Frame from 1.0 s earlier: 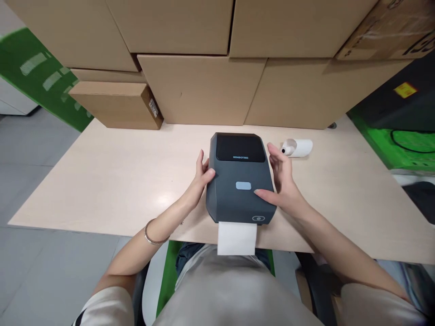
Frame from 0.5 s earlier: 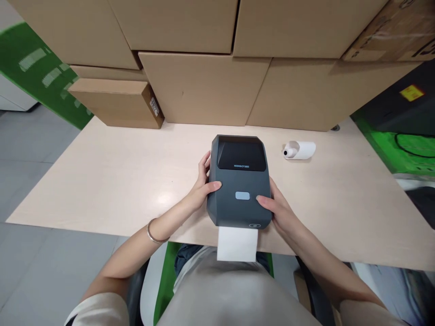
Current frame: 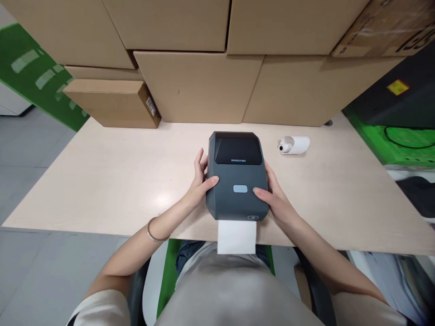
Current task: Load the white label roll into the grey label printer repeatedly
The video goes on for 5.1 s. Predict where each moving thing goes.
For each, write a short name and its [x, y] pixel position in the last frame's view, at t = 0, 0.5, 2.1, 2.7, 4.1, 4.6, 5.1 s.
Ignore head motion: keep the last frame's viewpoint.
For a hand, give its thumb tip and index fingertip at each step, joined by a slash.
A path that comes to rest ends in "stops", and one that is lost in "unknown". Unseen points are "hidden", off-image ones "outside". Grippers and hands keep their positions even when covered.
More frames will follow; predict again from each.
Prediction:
grey label printer: [237, 176] [237, 176] [235, 153] [234, 153] [235, 156] stops
wide white label roll: hidden hidden [232, 162] [229, 163] [266, 143] stops
left hand: [216, 176]/[201, 147] [204, 167]/[198, 147] [215, 171]/[213, 152] stops
right hand: [251, 186]/[257, 158] [243, 207]/[237, 194] outside/[270, 24] [228, 172]/[225, 159] [275, 157]/[268, 156] [297, 151]/[301, 146] [279, 154]/[283, 140]

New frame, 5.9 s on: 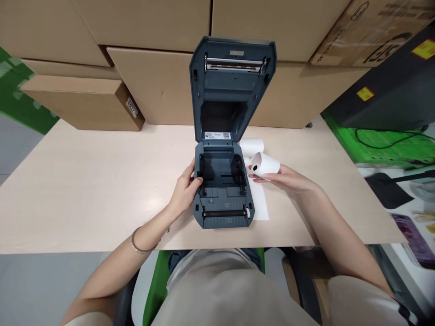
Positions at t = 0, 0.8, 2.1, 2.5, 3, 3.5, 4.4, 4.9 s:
small white paper roll: [264, 165] [219, 168] [221, 176] stops
left hand: [200, 177]/[200, 156] [201, 178]/[201, 156] [207, 177]/[200, 159] [206, 177]/[203, 160] [206, 177]/[202, 159] [209, 176]/[200, 160] [208, 177]/[198, 159] [220, 236]/[236, 267]
right hand: [263, 174]/[252, 166] [220, 181]/[217, 181] [234, 224]/[223, 213] [230, 229]/[221, 219] [223, 238]/[212, 206] [228, 235]/[217, 212] [329, 157]/[268, 164] [308, 49]/[260, 50]

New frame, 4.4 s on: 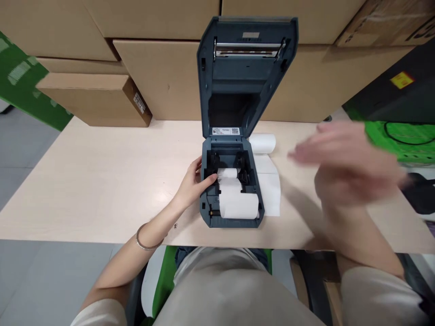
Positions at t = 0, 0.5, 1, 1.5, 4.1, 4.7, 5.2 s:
grey label printer: [230, 156] [230, 153] [235, 178] [233, 178] [229, 156] stops
small white paper roll: [228, 175] [228, 175] hidden hidden [226, 175] [294, 145] [287, 152]
left hand: [216, 174]/[206, 156] [227, 235]/[244, 270] [229, 251]/[248, 295] [229, 223]/[231, 206] [207, 175]/[209, 153] stops
right hand: [362, 156]/[282, 162] [341, 22]/[278, 30] [248, 219]/[248, 200] [252, 223]/[242, 206] [219, 172]/[219, 171] [281, 145]/[284, 142] [282, 140]/[276, 127]

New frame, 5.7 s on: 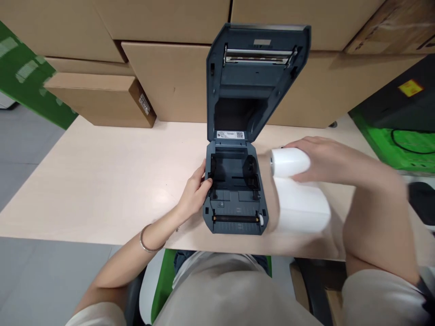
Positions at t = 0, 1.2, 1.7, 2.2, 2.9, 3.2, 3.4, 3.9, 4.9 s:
grey label printer: [233, 161] [232, 158] [233, 158] [234, 161] [235, 163] [235, 160] [235, 160] [242, 166] [235, 183]
wide white label roll: [290, 163] [233, 168] stops
left hand: [210, 178]/[211, 156] [211, 178]/[212, 157] [212, 177]/[211, 157] [218, 181]/[209, 156] [223, 194]/[205, 152] [245, 227]/[258, 194] [246, 231]/[253, 204] [214, 202]/[211, 180] [213, 192]/[201, 166]
right hand: [294, 173]/[281, 154] [224, 221]/[218, 190] [222, 251]/[215, 208] unknown

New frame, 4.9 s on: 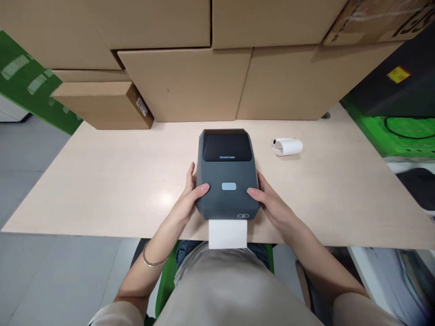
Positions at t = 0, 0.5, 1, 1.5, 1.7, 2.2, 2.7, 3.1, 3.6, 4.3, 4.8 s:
grey label printer: [227, 174] [228, 174] [228, 175] [228, 174] [228, 174] [230, 171] [224, 151] [224, 152] [226, 153] [225, 157] [225, 157]
wide white label roll: [224, 160] [224, 160] [224, 160] [224, 160] [224, 160] [224, 160] [224, 160] [224, 160] [223, 161] [263, 136] [258, 148]
left hand: [205, 182]/[196, 160] [211, 185]/[211, 161] [216, 183]/[191, 149] [225, 185]/[207, 144] [209, 182]/[194, 152] [180, 185]/[196, 160] [188, 131]/[196, 106] [194, 127]/[193, 101] [210, 176]/[196, 136] [207, 173]/[199, 141] [208, 174]/[199, 142]

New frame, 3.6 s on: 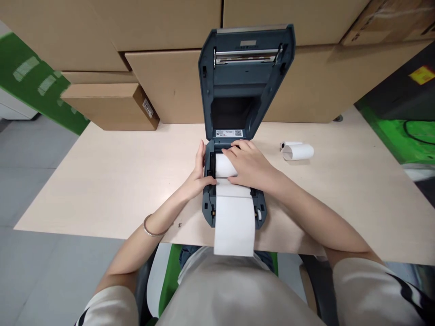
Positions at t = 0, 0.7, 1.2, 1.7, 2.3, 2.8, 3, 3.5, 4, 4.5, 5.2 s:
wide white label roll: [230, 166] [276, 143] [267, 152] stops
small white paper roll: [297, 151] [297, 151] [297, 151] [297, 151] [321, 127] [224, 180] [222, 178] [225, 175] [229, 175] stops
left hand: [216, 180]/[203, 139] [213, 178]/[205, 144] [214, 178]/[205, 146] [210, 179]/[208, 149] [211, 179]/[209, 152] [211, 176]/[208, 149] [211, 176]/[209, 149] [211, 179]/[209, 149] [214, 180]/[208, 149] [218, 179]/[207, 147] [223, 237]/[233, 224]
right hand: [228, 174]/[219, 155] [269, 162]/[272, 132] [260, 163]/[259, 144] [301, 149]/[298, 144] [303, 135]/[305, 135] [235, 173]/[222, 172] [240, 178]/[228, 181] [245, 205]/[236, 203] [243, 225]/[230, 212] [249, 227]/[227, 213] [285, 143]/[307, 94]

